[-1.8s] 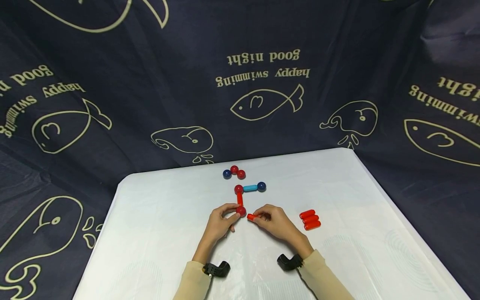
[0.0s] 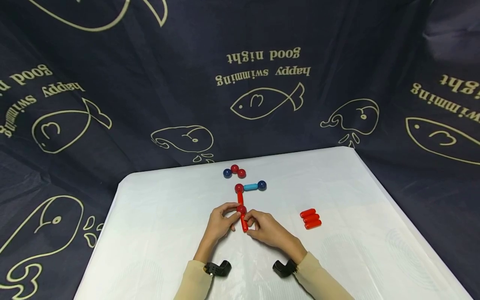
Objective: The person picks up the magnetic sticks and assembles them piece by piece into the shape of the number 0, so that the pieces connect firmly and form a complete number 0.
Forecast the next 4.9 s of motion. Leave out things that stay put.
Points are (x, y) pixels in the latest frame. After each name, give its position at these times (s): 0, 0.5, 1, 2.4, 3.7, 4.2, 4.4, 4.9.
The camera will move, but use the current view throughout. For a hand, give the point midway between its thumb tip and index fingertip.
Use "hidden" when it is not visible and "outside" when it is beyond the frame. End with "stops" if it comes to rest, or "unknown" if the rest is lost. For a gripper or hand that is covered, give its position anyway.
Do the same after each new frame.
red magnetic ball: (241, 173) (241, 173) (241, 173) (242, 173) (243, 188) (245, 195) (245, 199) (247, 207)
right hand: (246, 229) (244, 226) (240, 191) (242, 172) (244, 188) (245, 197) (246, 200) (247, 209)

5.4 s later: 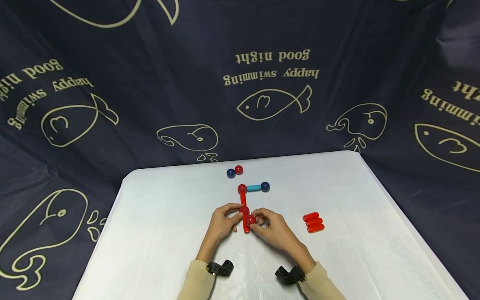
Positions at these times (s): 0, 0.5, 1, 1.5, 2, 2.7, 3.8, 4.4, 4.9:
red magnetic stick: (246, 225) (246, 225) (246, 225) (246, 225) (246, 225) (246, 214) stops
red magnetic ball: (251, 220) (251, 236) (247, 238) (247, 237) (247, 235) (248, 229) stops
left hand: (243, 211) (243, 211) (243, 211) (242, 220) (247, 238) (249, 230) stops
right hand: (251, 222) (251, 239) (249, 240) (249, 240) (249, 239) (286, 221) (310, 212) stops

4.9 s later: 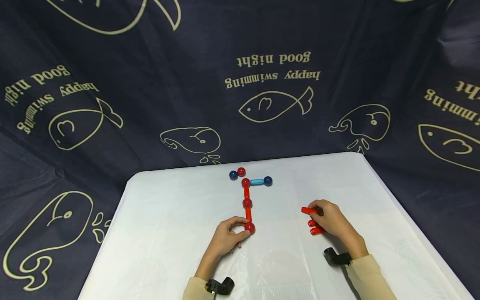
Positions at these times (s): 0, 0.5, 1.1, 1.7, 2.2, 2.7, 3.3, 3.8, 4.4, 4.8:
red magnetic stick: (309, 211) (305, 207) (293, 214) (279, 220) (274, 222) (267, 225) (264, 227) stops
right hand: (311, 214) (308, 211) (295, 216) (281, 223) (275, 225) (268, 228) (265, 229) (263, 227) (251, 211) (246, 201)

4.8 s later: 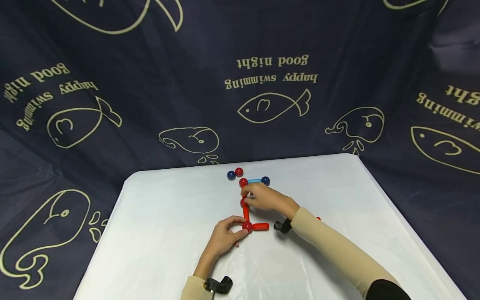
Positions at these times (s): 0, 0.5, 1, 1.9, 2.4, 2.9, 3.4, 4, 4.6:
red magnetic stick: (246, 214) (246, 214) (246, 214) (246, 214) (246, 212) (247, 208) stops
red magnetic ball: (247, 227) (247, 227) (247, 227) (247, 227) (248, 225) (249, 220) (250, 216) stops
red magnetic stick: (261, 227) (261, 227) (261, 227) (261, 227) (261, 224) (261, 220) (262, 215) stops
red magnetic ball: (239, 172) (239, 172) (239, 172) (240, 171) (244, 165) (255, 176) (269, 192) (276, 203) (276, 211)
left hand: (248, 228) (248, 228) (248, 227) (248, 227) (248, 226) (249, 221) (251, 217) stops
right hand: (244, 200) (239, 181) (237, 169) (239, 170) (244, 164) (255, 177) (270, 194) (278, 204) (277, 213)

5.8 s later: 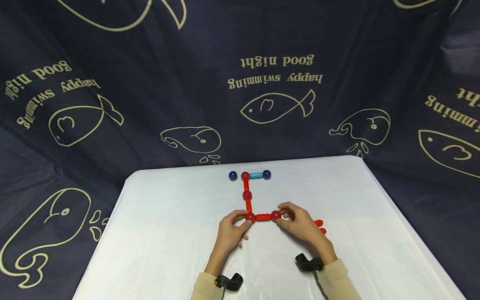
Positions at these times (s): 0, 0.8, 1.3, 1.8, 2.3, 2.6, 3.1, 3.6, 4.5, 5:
red magnetic stick: (318, 223) (318, 223) (313, 219) (313, 217) (308, 213) (301, 209) (287, 209) (278, 204) (274, 203) (274, 205)
right hand: (279, 216) (306, 219) (310, 219) (310, 219) (306, 215) (298, 211) (284, 205) (278, 200) (276, 202) (276, 207)

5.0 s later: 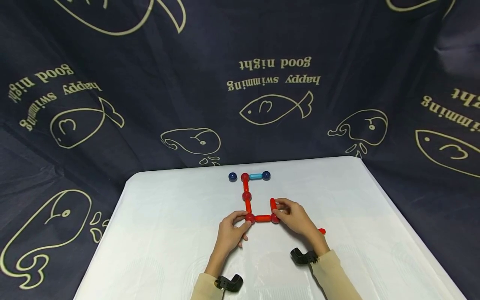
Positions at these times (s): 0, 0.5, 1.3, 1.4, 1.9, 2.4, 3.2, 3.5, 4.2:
magnetic stick-and-ball assembly: (246, 187) (246, 187) (246, 187) (246, 187) (246, 187) (247, 186) (248, 199) (248, 200) (247, 180)
dark blue magnetic ball: (233, 177) (233, 177) (233, 177) (233, 177) (233, 177) (236, 175) (259, 181) (262, 182) (269, 189)
left hand: (251, 219) (251, 219) (231, 180) (230, 179) (233, 176) (236, 175) (260, 180) (264, 182) (269, 189)
right hand: (275, 207) (275, 218) stops

